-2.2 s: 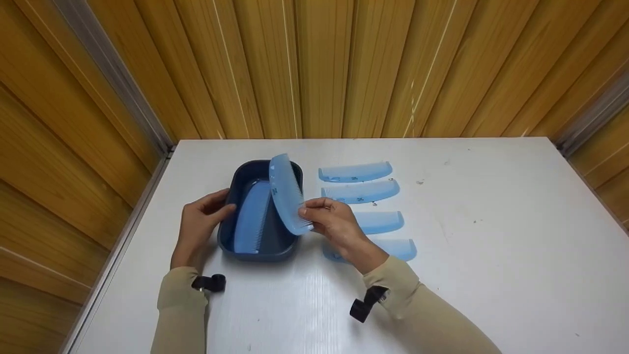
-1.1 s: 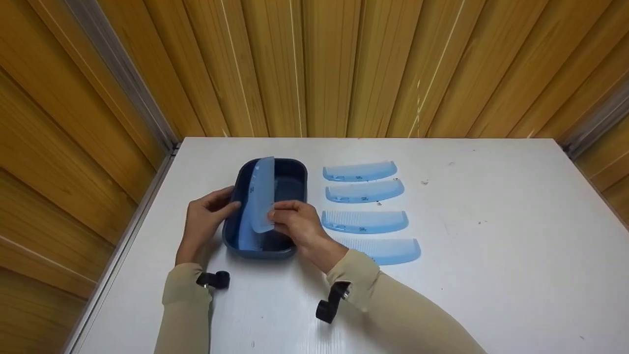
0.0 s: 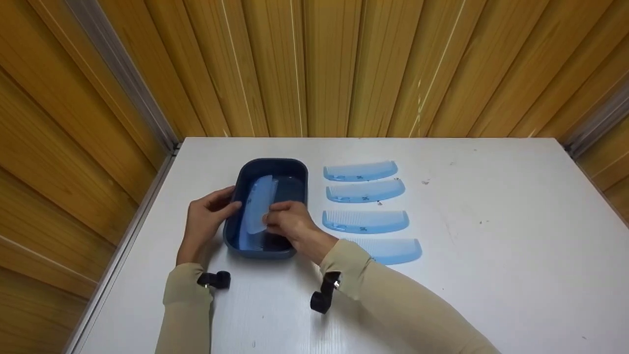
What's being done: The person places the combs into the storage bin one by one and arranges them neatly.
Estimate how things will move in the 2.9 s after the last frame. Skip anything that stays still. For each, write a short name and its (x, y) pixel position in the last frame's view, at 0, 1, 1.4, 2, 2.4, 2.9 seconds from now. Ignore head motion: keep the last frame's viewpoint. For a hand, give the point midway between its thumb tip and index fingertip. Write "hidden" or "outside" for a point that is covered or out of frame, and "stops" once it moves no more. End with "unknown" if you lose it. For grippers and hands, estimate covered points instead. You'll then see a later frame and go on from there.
right hand: (270, 218) (263, 236) (267, 238) (267, 241) (263, 226) (284, 209)

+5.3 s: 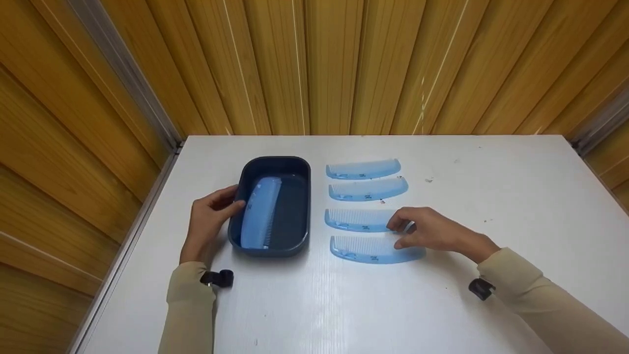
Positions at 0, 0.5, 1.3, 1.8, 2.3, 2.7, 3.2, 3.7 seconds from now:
translucent blue comb: (377, 250) (377, 250) (377, 251) (378, 248) (374, 235) (363, 219) (352, 206) (337, 199)
right hand: (398, 242) (399, 251) (400, 250) (403, 247) (397, 238) (389, 225) (376, 214) (362, 209)

